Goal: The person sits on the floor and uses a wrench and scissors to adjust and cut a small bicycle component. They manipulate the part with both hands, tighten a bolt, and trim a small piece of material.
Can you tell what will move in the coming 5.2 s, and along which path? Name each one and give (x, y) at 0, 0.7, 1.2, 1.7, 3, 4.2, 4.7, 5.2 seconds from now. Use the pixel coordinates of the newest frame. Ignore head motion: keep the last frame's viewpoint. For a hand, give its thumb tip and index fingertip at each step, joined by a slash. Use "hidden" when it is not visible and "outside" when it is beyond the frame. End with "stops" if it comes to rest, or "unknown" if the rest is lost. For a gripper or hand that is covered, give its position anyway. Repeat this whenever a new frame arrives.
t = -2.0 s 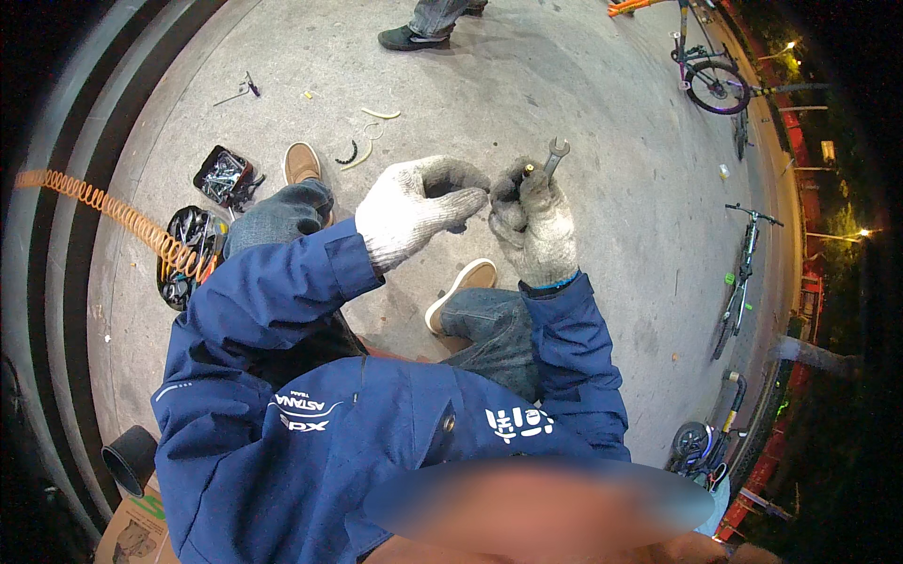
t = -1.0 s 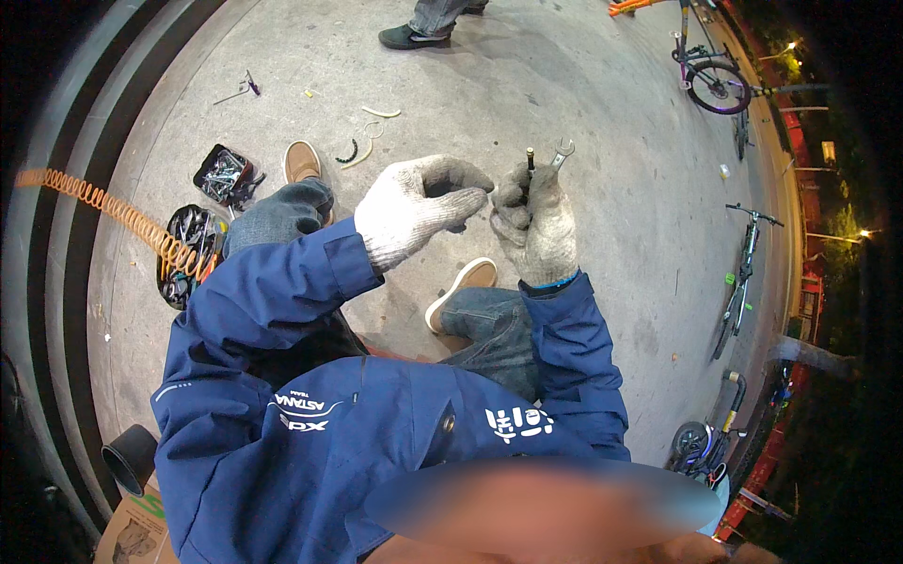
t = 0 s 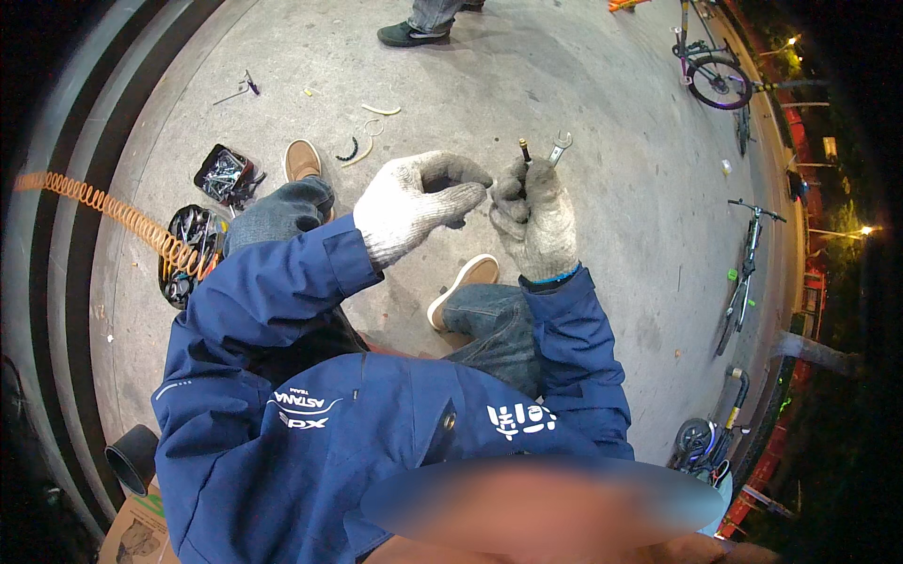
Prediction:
small silver open-end wrench: (556, 155) (554, 157) (554, 157) (553, 159) (516, 171) hidden hidden hidden
short black hose piece with brass tip: (525, 151) (521, 153) (518, 156) (516, 158) (485, 168) (443, 103) (503, 118) (449, 124)
left hand: (481, 193)/(481, 185) (481, 192)/(483, 186) (482, 192)/(482, 186) (482, 194)/(484, 186) (478, 189)/(480, 172) (442, 118)/(441, 106) (488, 145)/(491, 132) (431, 147)/(436, 134)
right hand: (546, 164)/(512, 174) (533, 172)/(515, 168) (530, 178)/(515, 165) (532, 177)/(511, 167) (502, 185)/(480, 190) (389, 291)/(397, 287) (393, 299)/(400, 297) (380, 298)/(387, 297)

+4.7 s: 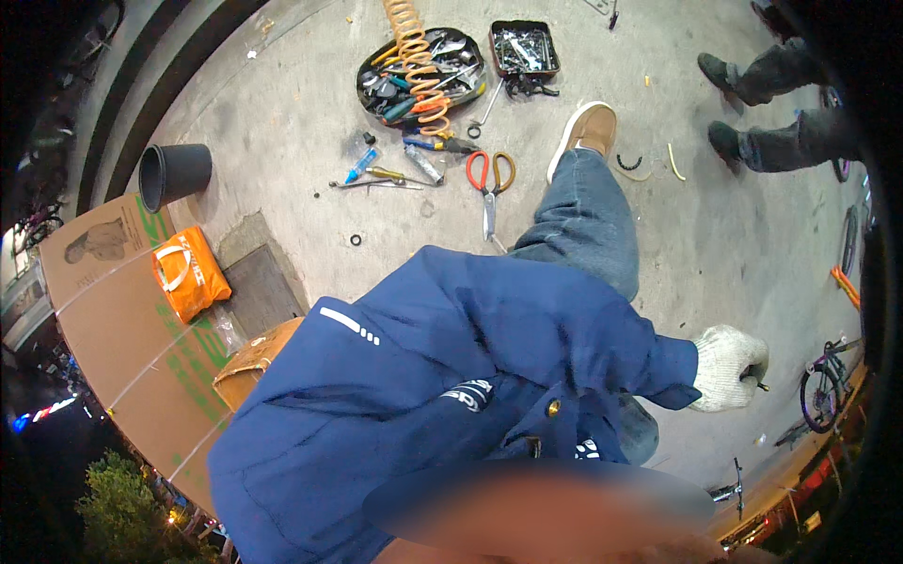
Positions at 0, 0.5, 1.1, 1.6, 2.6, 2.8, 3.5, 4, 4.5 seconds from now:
short black hose piece with brass tip: (761, 385) (750, 353) (734, 312) (739, 313) (751, 317) (744, 326) (725, 338) (726, 344) (732, 332)
red-handled scissors: (490, 189) (490, 189) (617, 339) (714, 408) (702, 389) (706, 377) (693, 370) (681, 362) (685, 370)
left hand: (741, 383)/(748, 376) (734, 352)/(740, 341) (724, 318)/(725, 310) (734, 345)/(740, 334) (747, 319)/(745, 308) (738, 329)/(737, 316) (727, 338)/(719, 331) (729, 345)/(720, 337) (730, 334)/(725, 327)
right hand: (529, 283)/(533, 285) (522, 270)/(525, 273) (648, 312)/(647, 309) (725, 390)/(725, 375) (665, 376)/(715, 368) (667, 377)/(719, 375) (660, 377)/(711, 370) (660, 371)/(692, 357) (669, 377)/(695, 362)

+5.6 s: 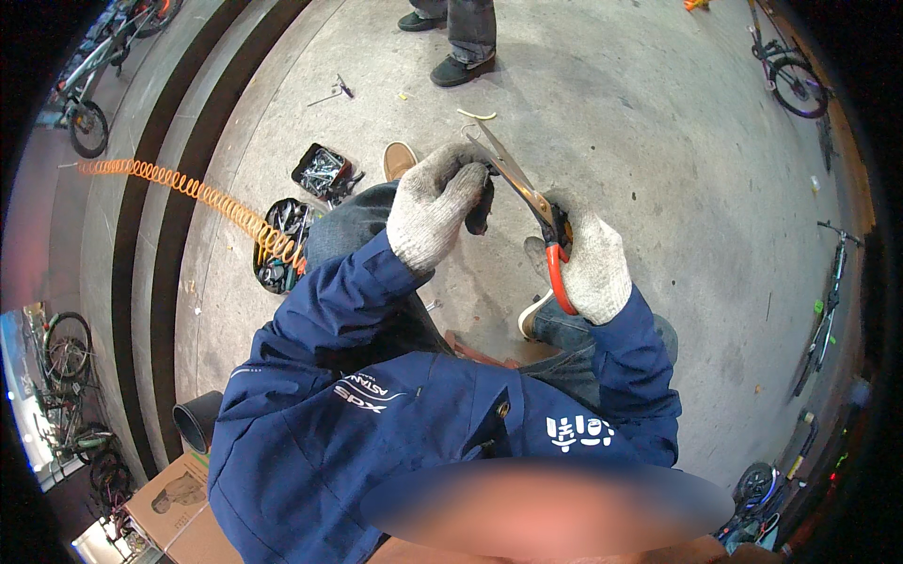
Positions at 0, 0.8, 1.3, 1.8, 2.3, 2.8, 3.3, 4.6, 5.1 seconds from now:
red-handled scissors: (545, 216) (543, 220) (542, 219) (543, 218) (540, 233) (543, 230) (548, 243) (549, 227) (555, 216)
left hand: (480, 163)/(484, 181) (484, 170)/(489, 179) (486, 173)/(491, 176) (487, 174)/(486, 185) (487, 176)/(497, 175) (487, 174)/(495, 175) (495, 178)/(503, 183) (488, 165)/(500, 171) (483, 169)/(495, 164)
right hand: (547, 238)/(552, 196) (549, 240)/(552, 199) (550, 242)/(549, 199) (550, 236)/(549, 198) (537, 262)/(531, 218) (544, 254)/(539, 214) (537, 267)/(532, 229) (530, 254)/(538, 213) (538, 245)/(535, 207)

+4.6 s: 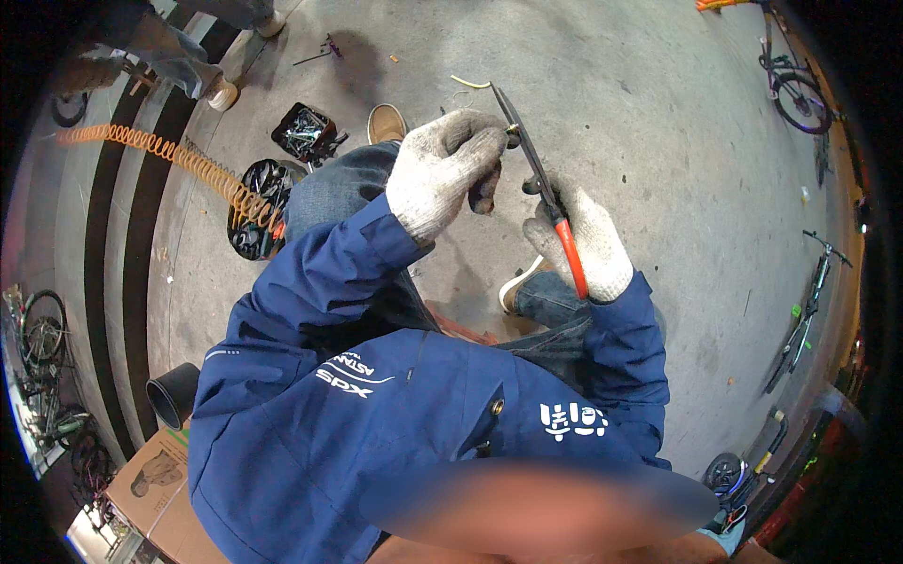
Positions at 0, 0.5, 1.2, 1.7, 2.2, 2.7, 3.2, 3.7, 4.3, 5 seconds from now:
short black hose piece with brass tip: (511, 131) (507, 124) (499, 107) (495, 105) (495, 105) (493, 105) (494, 107) (496, 113) (498, 114) (491, 107)
left hand: (498, 130)/(508, 138) (493, 134)/(504, 131) (489, 129)/(492, 112) stops

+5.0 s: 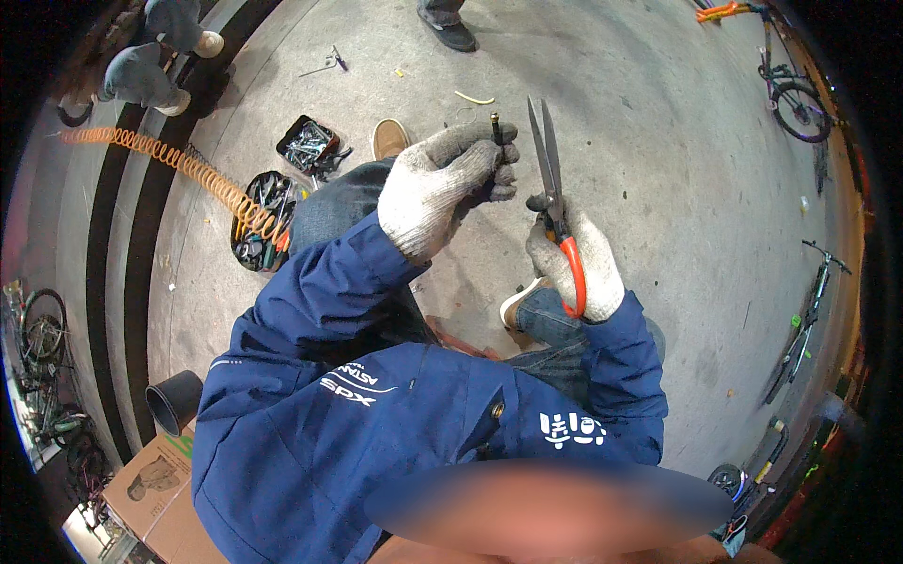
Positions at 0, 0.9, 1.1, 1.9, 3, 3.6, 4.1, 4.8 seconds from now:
short black hose piece with brass tip: (497, 128) (483, 100) (480, 94) (546, 112) (532, 143) (541, 153) (550, 160) (565, 184)
red-handled scissors: (556, 210) (514, 255) (463, 287) hidden (447, 294) hidden hidden hidden
left hand: (489, 148)/(502, 132) (464, 100)/(478, 90) (471, 105)/(483, 93) (536, 135)/(545, 123) (528, 156)/(536, 147) (537, 174)/(540, 161) (544, 183)/(544, 168) (558, 203)/(553, 186)
right hand: (532, 244)/(538, 211) (505, 251)/(522, 243) (463, 287)/(473, 281) (486, 202)/(479, 187) (565, 203)/(564, 180) (575, 200)/(570, 179) (579, 197)/(576, 175) (564, 205)/(564, 182)

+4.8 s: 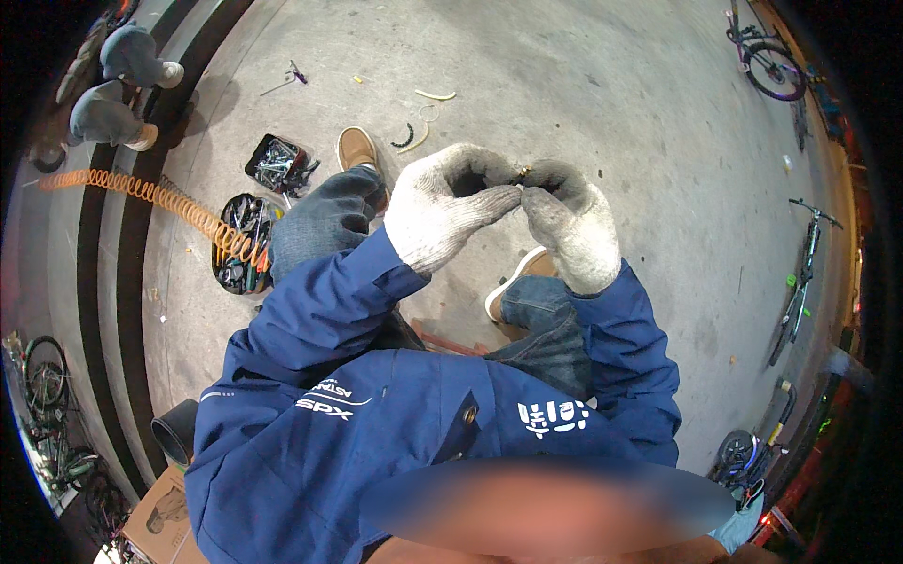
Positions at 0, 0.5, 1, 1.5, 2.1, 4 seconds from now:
short black hose piece with brass tip: (521, 175) (518, 168) (515, 158) (515, 158) (514, 157) hidden
left hand: (514, 196)/(508, 179) (516, 193)/(502, 178) (512, 186)/(504, 169) (512, 185)/(504, 171) (506, 179)/(503, 164) (187, 214)/(191, 198)
right hand: (523, 197)/(522, 173) (529, 194)/(520, 172) (527, 191)/(517, 170) (525, 192)/(516, 169) (523, 195)/(517, 168) (514, 222)/(521, 224)

